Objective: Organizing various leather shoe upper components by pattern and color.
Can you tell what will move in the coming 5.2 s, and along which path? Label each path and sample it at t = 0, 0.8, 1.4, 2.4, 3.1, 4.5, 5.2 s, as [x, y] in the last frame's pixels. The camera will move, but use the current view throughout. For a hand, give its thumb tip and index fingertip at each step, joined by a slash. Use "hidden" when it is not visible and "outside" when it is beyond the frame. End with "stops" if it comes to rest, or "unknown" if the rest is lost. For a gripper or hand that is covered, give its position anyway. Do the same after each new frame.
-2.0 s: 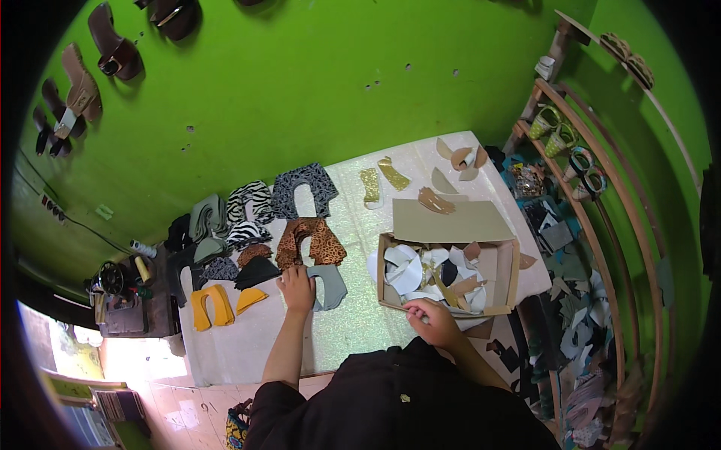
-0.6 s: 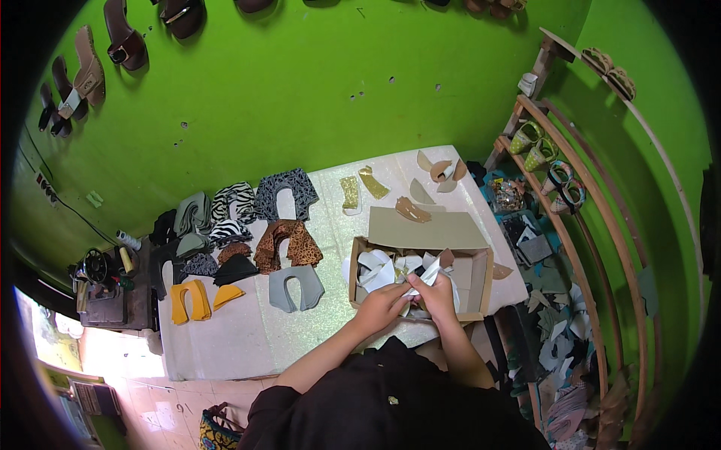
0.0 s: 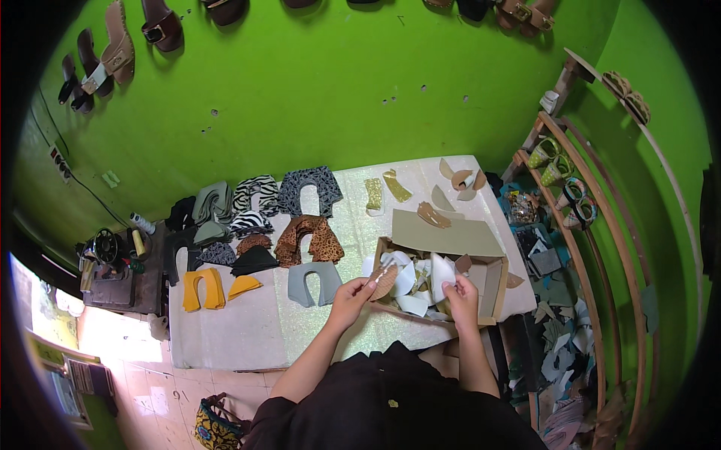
tan glossy half-moon leather piece: [383, 281] [328, 320] [336, 334] [332, 339] hidden hidden hidden
tan half-moon leather piece with white back: [442, 276] [333, 355] [346, 347] [310, 336] [326, 336] [330, 325] [330, 325]
tan half-moon leather piece: [463, 263] [463, 263] [463, 263] [463, 263] [463, 263] [468, 271] [439, 276]
left hand: [374, 284]/[377, 282] [320, 321]/[316, 311] [326, 334]/[329, 321] [328, 325]/[335, 318] [325, 335]/[321, 333] [335, 337]/[335, 317] [311, 299]/[308, 285]
right hand: [443, 285]/[444, 284] [340, 336]/[344, 335] [350, 333]/[354, 330] [341, 326]/[332, 320] [350, 333]/[358, 333] [460, 280]/[470, 271] [448, 280]/[454, 278]

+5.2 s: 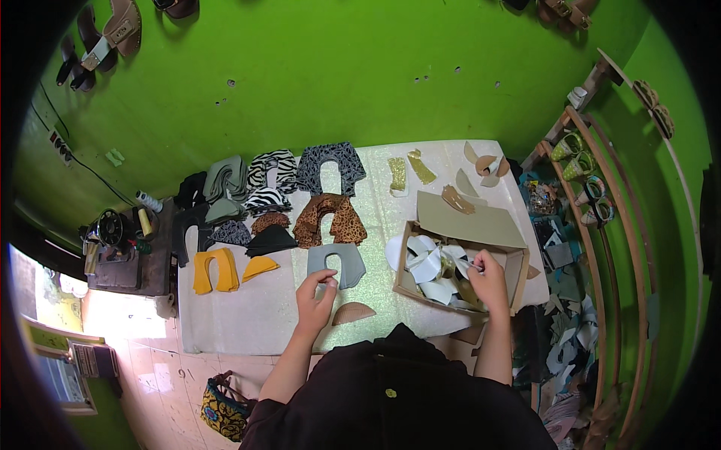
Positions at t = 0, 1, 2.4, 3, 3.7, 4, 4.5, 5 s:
tan half-moon leather piece: [465, 264] [355, 303] [353, 310] [382, 314] [354, 307] stops
left hand: [335, 285]/[331, 270] [348, 287]/[339, 274] [341, 313]/[333, 301] [373, 313]/[374, 300] [344, 313]/[337, 305] [341, 315]/[333, 306] [341, 321]/[332, 312] [353, 323]/[352, 304]
right hand: [472, 268]/[478, 267] [375, 311]/[369, 309] [369, 309]/[378, 306] [384, 278]/[379, 286] [364, 303]/[366, 297] [366, 308]/[368, 304] [362, 308]/[363, 307] [360, 321]/[363, 311]

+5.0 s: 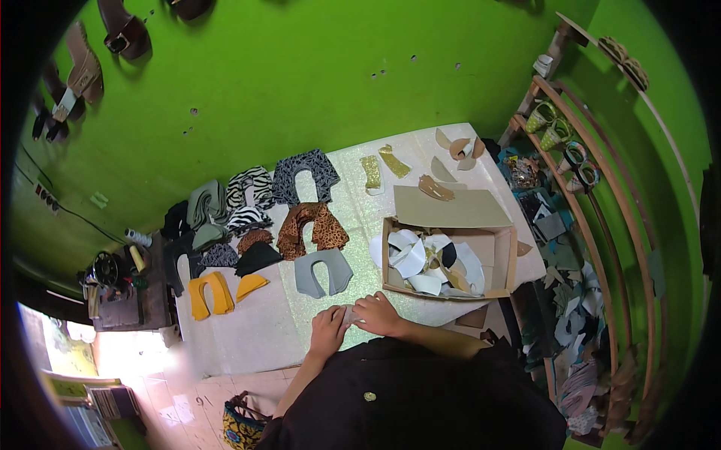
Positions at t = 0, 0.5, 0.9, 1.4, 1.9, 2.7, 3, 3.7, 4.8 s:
tan curved leather piece with white strip: hidden hidden hidden [449, 237] [450, 248] [333, 302] [341, 314] [304, 334] [343, 312]
tan curved leather piece: hidden hidden hidden hidden hidden [318, 289] [336, 302] [360, 260] hidden
left hand: [350, 327]/[345, 308] [347, 326]/[341, 311] [328, 308]/[324, 302] [325, 305]/[323, 302] [347, 294]/[344, 287] [315, 299]/[318, 292] [321, 312]/[318, 307] [297, 331]/[293, 333] [331, 310]/[327, 305]
right hand: [357, 324]/[357, 313] [411, 275]/[409, 275] [446, 235]/[457, 233] [447, 238]/[446, 232] [465, 260]/[466, 254] [347, 295]/[347, 295] [347, 298]/[348, 305] [375, 256]/[370, 259] [351, 308]/[355, 307]

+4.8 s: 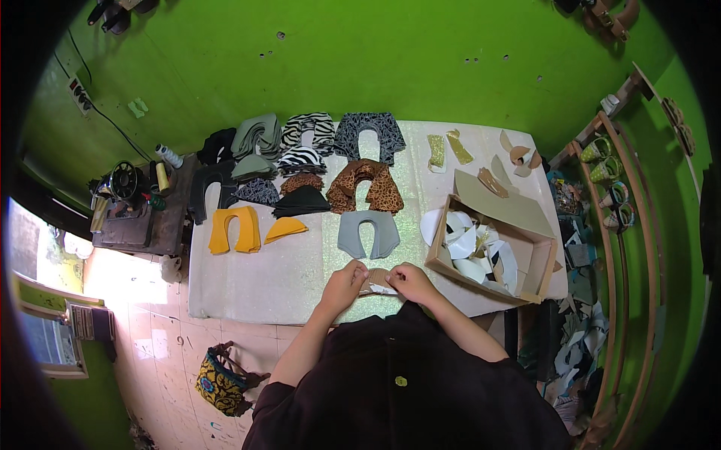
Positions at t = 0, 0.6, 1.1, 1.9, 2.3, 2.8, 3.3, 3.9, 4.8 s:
left hand: [367, 275]/[363, 269] [373, 292]/[365, 274] [373, 296]/[373, 272] [371, 297]/[367, 267] [390, 290]/[385, 289] [463, 298]/[469, 279] [463, 290]/[466, 283] [494, 252]/[488, 257] [470, 251]/[477, 248]
right hand: [386, 278]/[390, 279] [388, 282]/[399, 285] [389, 296]/[387, 272] [411, 290]/[412, 282] [485, 279]/[486, 268] [491, 289]/[500, 265] [501, 266]/[501, 260] [507, 256]/[502, 245] [485, 275]/[485, 271]

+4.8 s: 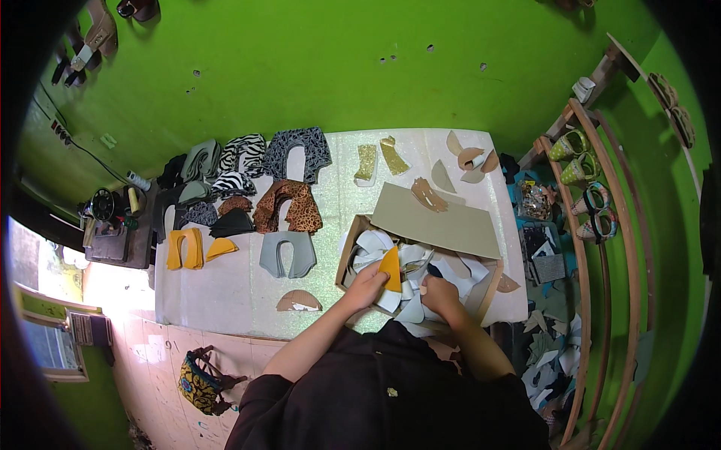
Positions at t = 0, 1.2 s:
right hand: [425, 293]/[426, 289] [451, 279]/[450, 271]

